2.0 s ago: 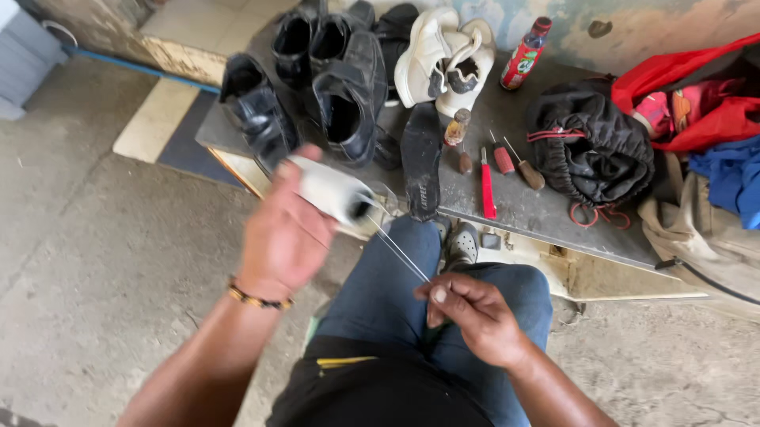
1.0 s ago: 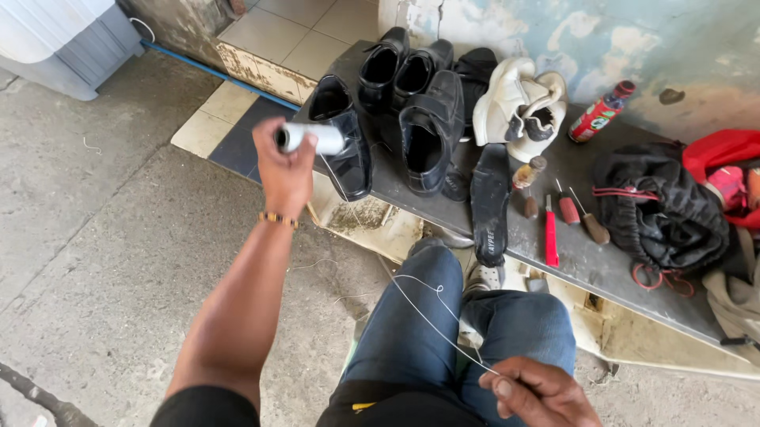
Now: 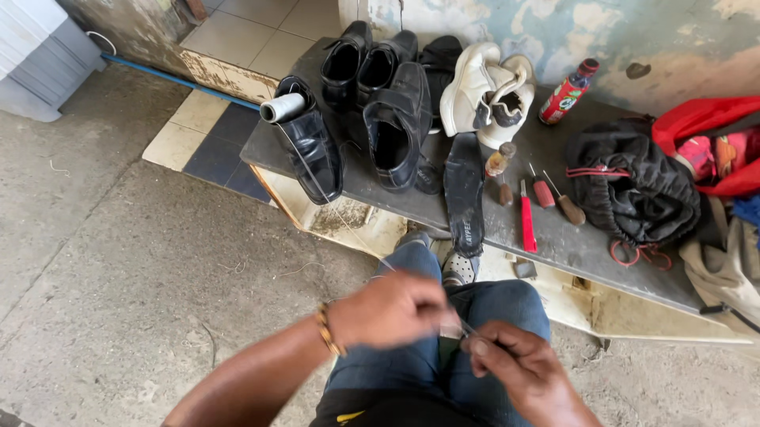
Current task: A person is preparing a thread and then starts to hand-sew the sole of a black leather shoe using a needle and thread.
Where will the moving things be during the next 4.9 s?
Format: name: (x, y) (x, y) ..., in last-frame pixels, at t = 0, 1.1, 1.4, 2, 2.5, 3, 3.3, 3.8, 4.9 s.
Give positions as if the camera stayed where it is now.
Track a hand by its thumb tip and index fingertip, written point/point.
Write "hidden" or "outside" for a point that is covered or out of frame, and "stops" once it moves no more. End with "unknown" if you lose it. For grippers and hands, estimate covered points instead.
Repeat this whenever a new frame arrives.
length of white thread: (458, 323) outside (488, 348) (477, 321) (449, 318) (424, 315) (418, 310) (404, 322) (409, 325)
black leather shoe with strap: (397, 127) (397, 127) (397, 127) (397, 127) (397, 127) (404, 116) (400, 117) (406, 107) (472, 321)
left hand: (458, 328)/(440, 329) (523, 368)/(555, 343) (360, 223)/(388, 187) (389, 253)/(394, 221) (361, 320)/(358, 321) (420, 154)/(403, 153) (431, 152)/(398, 130) (414, 160)/(393, 114) (452, 391)/(468, 365)
right hand: (479, 351)/(471, 362) (552, 391)/(530, 393) (562, 375)/(546, 372) (535, 353)/(529, 359) (597, 380)/(590, 376) (519, 341)/(516, 328) (500, 337)/(498, 335) (477, 334)/(474, 331) (489, 344)/(507, 302)

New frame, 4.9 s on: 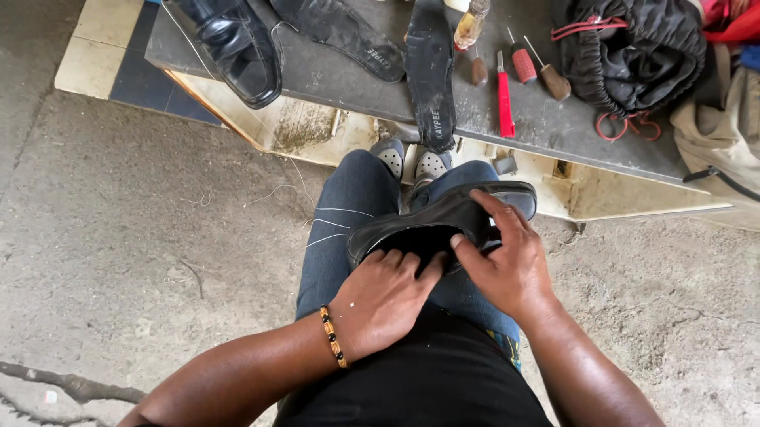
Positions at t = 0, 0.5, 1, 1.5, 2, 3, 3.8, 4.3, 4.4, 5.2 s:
black leather shoe with strap: (439, 223) (449, 216) (420, 162) (423, 168) (441, 212) (451, 217) (449, 216) (464, 223) (438, 220) (437, 186)
left hand: (423, 296)/(439, 268) (411, 268)/(406, 269) (380, 170)/(387, 166) (389, 191)/(396, 182) (404, 254)/(402, 242) (434, 256)/(443, 235) (420, 213)/(428, 205) (401, 179)/(416, 194) (406, 187)/(412, 201) (442, 239)/(450, 218)
right hand: (459, 245)/(477, 197) (472, 235)/(491, 187) (505, 224)/(509, 201) (487, 230)/(491, 205) (469, 239)/(484, 198) (535, 159)/(533, 159) (477, 212)/(474, 182) (465, 266)/(468, 245) (467, 279)/(446, 268) (458, 266)/(463, 216)

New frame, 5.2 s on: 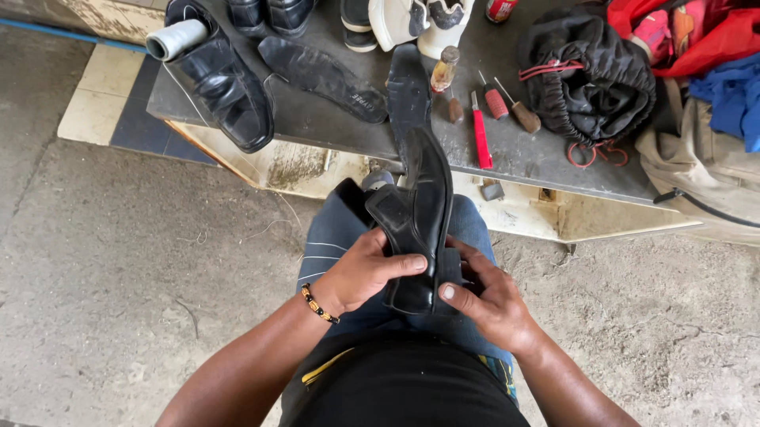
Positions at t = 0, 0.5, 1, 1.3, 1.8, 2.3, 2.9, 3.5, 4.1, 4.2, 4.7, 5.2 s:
black leather shoe with strap: (418, 219) (426, 212) (453, 202) (439, 189) (452, 207) (451, 194) (444, 193) (456, 187) stops
black insole: (408, 97) (408, 97) (408, 97) (408, 97) (408, 97) (407, 82) outside (331, 47) stops
long awl with brown wooden handle: (524, 115) (524, 115) (524, 115) (524, 115) (524, 115) (524, 115) (524, 115) (524, 115) (520, 106) (519, 106) (522, 123) (528, 158)
left hand: (427, 268)/(435, 247) (432, 272)/(437, 243) (461, 265)/(463, 248) (453, 247)/(452, 230) (474, 245)/(469, 239) (474, 242)/(478, 227) (478, 235)/(487, 223) (465, 241)/(465, 230) stops
right hand: (445, 293)/(448, 244) (452, 295)/(456, 252) (469, 284)/(474, 243) (466, 260)/(465, 224) (412, 141)/(417, 122) (395, 139)/(417, 103) (350, 57)/(349, 46) (536, 127)/(533, 121) (526, 128)/(519, 119) (526, 132)/(518, 120) (520, 140)/(522, 121) (510, 166)/(531, 141)

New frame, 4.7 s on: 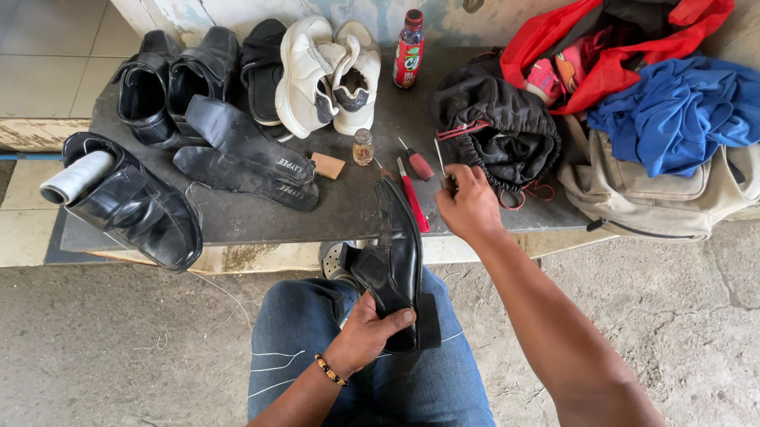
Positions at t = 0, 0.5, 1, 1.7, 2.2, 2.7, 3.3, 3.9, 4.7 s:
black leather shoe with strap: (395, 266) (397, 264) (398, 266) (381, 287) (371, 360) stops
long awl with brown wooden handle: (448, 181) (454, 227) (458, 237) (446, 340) (429, 410) (437, 410) (434, 404) (426, 395) (429, 403)
left hand: (413, 319)/(409, 297) (415, 321)/(411, 302) (415, 317)/(412, 296) (403, 338)/(401, 317) (384, 406)/(384, 384) (368, 410)/(378, 395) (381, 422)/(374, 403) (383, 418)/(374, 407) (371, 415)/(367, 411)
right hand: (449, 198)/(448, 179) (439, 239)/(454, 210) (445, 250)/(453, 228) (417, 372)/(434, 343) outside/(413, 413) (441, 423)/(420, 399) (445, 418)/(421, 400) (446, 401)/(414, 394) (444, 418)/(415, 396)

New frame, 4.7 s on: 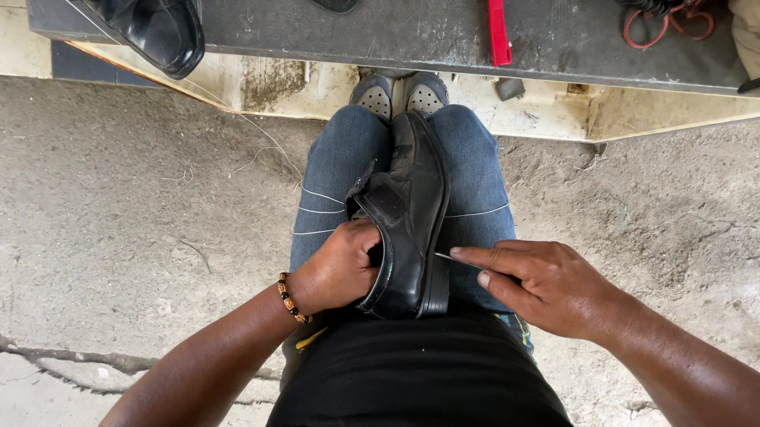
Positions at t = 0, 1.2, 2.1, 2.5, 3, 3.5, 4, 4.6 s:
long awl with brown wooden handle: (475, 266) (472, 267) (562, 115) outside outside stops
short awl with red handle: outside outside outside outside outside (539, 4) (480, 253) (481, 269)
left hand: (399, 268)/(397, 263) (418, 277)/(412, 266) (430, 269)/(430, 245) (416, 263)/(414, 247) (414, 262)/(414, 248) (417, 263)/(416, 247) (425, 271)/(426, 249) (425, 272)/(423, 254)
right hand: (484, 283)/(455, 256) (484, 284)/(452, 263) (553, 131)/(530, 114) outside outside outside/(539, 25) (489, 271)/(472, 253) (477, 283)/(461, 257)

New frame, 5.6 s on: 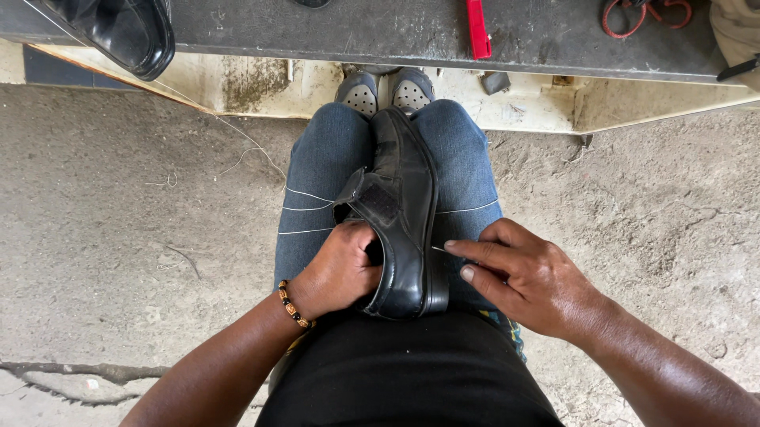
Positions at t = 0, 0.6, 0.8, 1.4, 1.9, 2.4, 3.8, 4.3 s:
length of white thread: (309, 209) (309, 209) (309, 209) (309, 209) (309, 209) (309, 209) (297, 273) (304, 208)
short awl with red handle: (469, 262) (462, 259) (456, 256) (437, 249) (429, 249) (437, 249) stops
left hand: (410, 269)/(407, 253) (407, 269)/(398, 258) (405, 271)/(398, 260) (403, 272)/(391, 272) (400, 271)/(393, 268) (399, 270)/(401, 257) (260, 261)/(270, 264) (386, 254)/(405, 238)
right hand: (469, 275)/(453, 256) (462, 268)/(438, 254) (458, 266)/(437, 261) (449, 264)/(429, 254) (436, 262)/(440, 263) (442, 266)/(455, 257) (441, 252)/(444, 240) (430, 261)/(457, 260)

